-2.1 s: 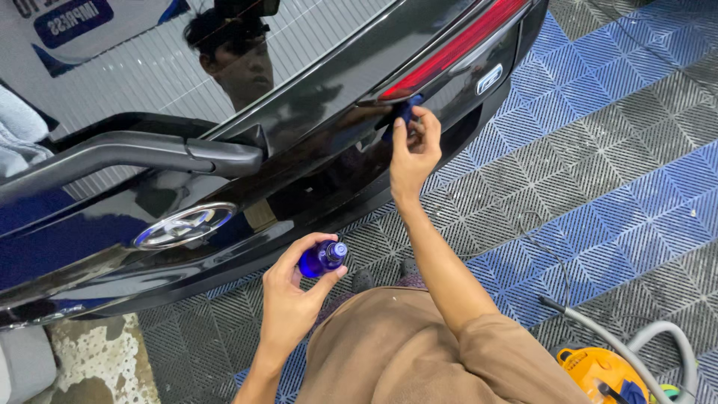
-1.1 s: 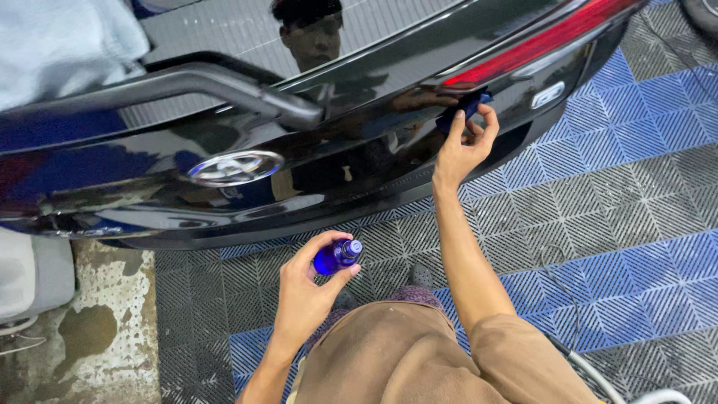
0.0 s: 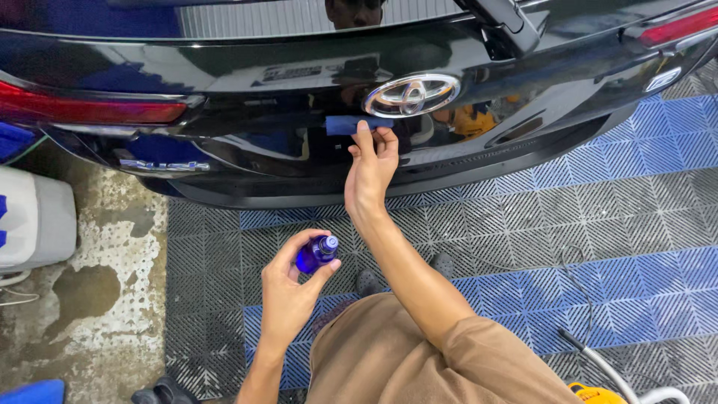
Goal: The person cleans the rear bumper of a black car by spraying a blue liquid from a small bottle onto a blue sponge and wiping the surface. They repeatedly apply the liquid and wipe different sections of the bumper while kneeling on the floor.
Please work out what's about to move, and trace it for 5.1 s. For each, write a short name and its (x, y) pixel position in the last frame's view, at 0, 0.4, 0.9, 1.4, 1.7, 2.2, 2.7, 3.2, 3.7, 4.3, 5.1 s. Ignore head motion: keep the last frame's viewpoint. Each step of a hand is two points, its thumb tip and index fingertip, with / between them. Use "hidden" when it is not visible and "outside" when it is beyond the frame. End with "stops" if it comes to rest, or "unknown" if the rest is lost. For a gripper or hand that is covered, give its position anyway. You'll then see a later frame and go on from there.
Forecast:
small blue glass bottle: (315, 254) (330, 247) (343, 236) (332, 233) (361, 226) (406, 219) (439, 205) (454, 204) (459, 199) (469, 199) (433, 215)
blue applicator sponge: (356, 126) (464, 94) (435, 67) (318, 62) (475, 73) (568, 71) (560, 35) (651, 37) outside (692, 26) (518, 98)
left hand: (337, 262)/(325, 233) (349, 255)/(338, 225) (363, 247)/(353, 219) (354, 241)/(340, 213) (383, 237)/(373, 207) (427, 229)/(420, 199) (458, 217)/(451, 187) (474, 216)/(467, 185) (478, 212)/(470, 182) (487, 211)/(479, 182) (452, 227)/(444, 199)
right hand: (365, 129)/(375, 128) (453, 103)/(471, 91) (439, 86)/(430, 65) (327, 92)/(312, 66) (463, 89)/(470, 61) (554, 79)/(574, 55) (552, 62)/(553, 31) (633, 62)/(649, 26) outside (671, 45)/(694, 16) (505, 103)/(522, 90)

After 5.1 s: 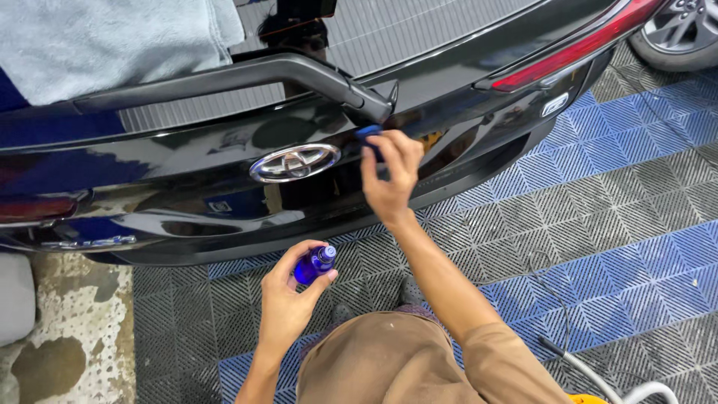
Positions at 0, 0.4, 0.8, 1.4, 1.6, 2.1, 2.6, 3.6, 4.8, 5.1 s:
small blue glass bottle: (314, 264) (312, 265) (337, 257) (374, 245) (369, 249) (309, 270) (239, 300) (181, 336) (66, 335) (41, 342)
blue applicator sponge: (374, 144) (385, 142) (456, 120) (502, 121) (504, 118) (420, 138) (341, 136) (220, 211) (175, 189) (125, 197)
left hand: (335, 273)/(324, 246) (333, 273)/(321, 245) (358, 265)/(347, 238) (395, 254)/(384, 227) (389, 258)/(379, 232) (329, 279)/(318, 251) (261, 306)/(248, 280) (205, 334)/(187, 310) (90, 343)/(78, 314) (64, 348)/(53, 321)
right hand: (367, 148)/(372, 138) (378, 143)/(387, 133) (447, 125)/(465, 114) (510, 113)/(518, 107) (511, 111)/(520, 105) (405, 144)/(422, 138) (340, 146)/(341, 140) (208, 217)/(221, 200) (172, 191)/(164, 185) (141, 206)/(127, 201)

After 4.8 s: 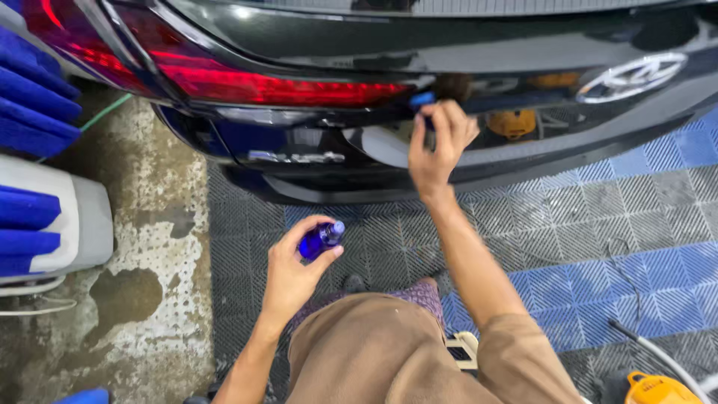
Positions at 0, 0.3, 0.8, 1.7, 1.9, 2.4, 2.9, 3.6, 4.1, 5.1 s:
small blue glass bottle: (320, 239) (290, 244) (270, 241) (284, 241) (264, 243) (286, 230) (318, 234) (328, 235) (306, 241) (320, 242)
blue applicator sponge: (425, 112) (346, 123) (449, 104) (356, 71) (227, 33) (456, 61) (582, 72) (427, 102) (449, 111) (489, 127)
left hand: (339, 249)/(330, 221) (310, 252)/(299, 226) (290, 250)/(281, 223) (303, 250)/(295, 223) (284, 251)/(274, 226) (302, 241)/(297, 214) (336, 246)/(331, 218) (347, 247)/(340, 219) (325, 253)/(317, 225) (336, 255)/(331, 227)
right hand: (415, 116)/(423, 107) (354, 134)/(350, 126) (430, 107)/(442, 100) (360, 96)/(353, 70) (241, 66)/(226, 38) (448, 79)/(454, 51) (565, 86)/(586, 63) (420, 112)/(429, 102) (344, 136)/(335, 124) (477, 127)/(500, 125)

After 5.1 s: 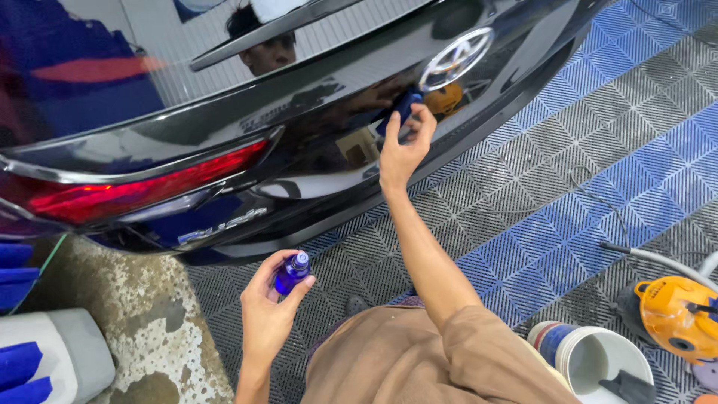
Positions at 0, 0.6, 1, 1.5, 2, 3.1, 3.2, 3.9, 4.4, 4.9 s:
small blue glass bottle: (292, 273) (343, 246) (373, 229) (413, 197) (424, 198) (393, 208) (386, 211) (336, 250) (357, 223) (496, 184)
blue applicator sponge: (405, 110) (504, 50) (570, 3) outside (576, 20) (467, 19) (421, 43) (146, 80) (458, 52) (537, 195)
left hand: (311, 279)/(297, 254) (364, 251)/(349, 226) (393, 234)/(376, 210) (432, 202)/(413, 180) (443, 202)/(424, 182) (415, 212)/(398, 190) (407, 213)/(389, 192) (357, 244)/(335, 232) (376, 227)/(362, 205) (526, 209)/(531, 162)
right hand: (395, 114)/(414, 105) (493, 59)/(509, 46) (561, 13)/outside (573, 2)/outside (588, 6)/outside (478, 41)/(466, 24) (438, 59)/(422, 42) (169, 102)/(141, 88) (449, 66)/(450, 41) (548, 179)/(514, 183)

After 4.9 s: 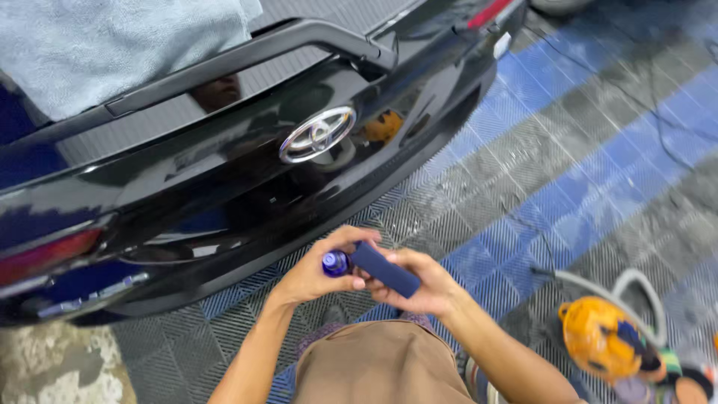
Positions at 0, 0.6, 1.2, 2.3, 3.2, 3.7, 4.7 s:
small blue glass bottle: (337, 263) (421, 256) (481, 205) (440, 217) (424, 214) (434, 210) (443, 211)
blue applicator sponge: (386, 270) (461, 264) (521, 217) (459, 218) (437, 204) (439, 209) (444, 202)
left hand: (363, 289)/(373, 241) (455, 274)/(447, 249) (515, 222)/(502, 206) (455, 219)/(445, 211) (430, 216)/(420, 205) (431, 217)/(431, 204) (443, 215)/(441, 205)
right hand: (394, 256)/(368, 256) (464, 247)/(440, 262) (524, 202)/(495, 218) (458, 210)/(448, 224) (442, 202)/(435, 200) (443, 206)/(438, 202) (449, 198)/(440, 195)

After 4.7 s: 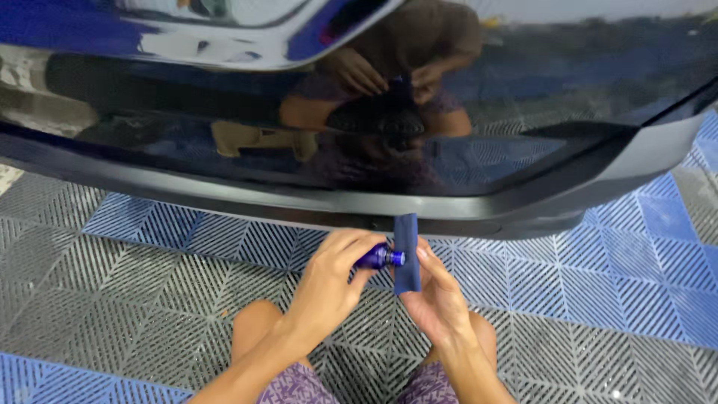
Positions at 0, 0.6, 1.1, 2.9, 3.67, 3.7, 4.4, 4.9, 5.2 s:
small blue glass bottle: (377, 256) (358, 259) (327, 267) (357, 279) (357, 277) (358, 278) (352, 277) (348, 280) (343, 281)
blue applicator sponge: (406, 254) (388, 77) (331, 43) hidden hidden hidden hidden (441, 47) (381, 153)
left hand: (372, 267)/(381, 237) (377, 275)/(371, 241) (346, 280)/(339, 247) (373, 295)/(372, 262) (370, 294)/(368, 263) (370, 294)/(368, 263) (368, 294)/(364, 261) (362, 295)/(359, 263) (358, 295)/(352, 264)
right hand: (420, 250)/(408, 234) (400, 102)/(397, 84) (361, 74)/(342, 61) (717, 68)/(717, 57) (639, 55)/(632, 38) (639, 55)/(632, 38) (489, 95)/(486, 79) (457, 119)/(450, 108) (412, 170)/(397, 157)

